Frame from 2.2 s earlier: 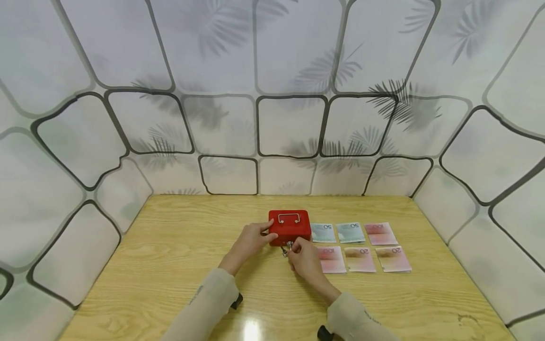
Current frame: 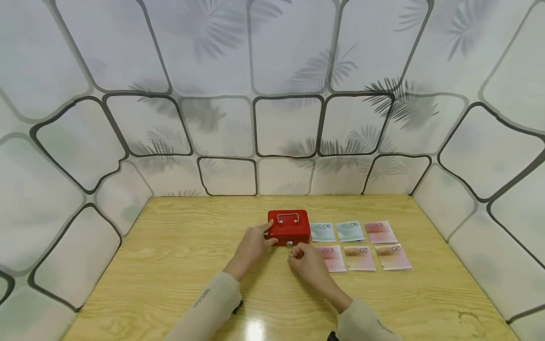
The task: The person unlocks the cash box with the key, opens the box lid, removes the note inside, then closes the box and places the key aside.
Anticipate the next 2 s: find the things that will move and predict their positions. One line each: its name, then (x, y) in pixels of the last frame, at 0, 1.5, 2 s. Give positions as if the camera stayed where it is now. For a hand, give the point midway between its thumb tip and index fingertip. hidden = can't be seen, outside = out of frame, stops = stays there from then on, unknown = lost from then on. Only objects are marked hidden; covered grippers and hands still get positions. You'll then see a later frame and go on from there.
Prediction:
bunch of small silver keys: (290, 254) (282, 283) (281, 283)
right hand: (291, 260) (281, 279) (283, 279)

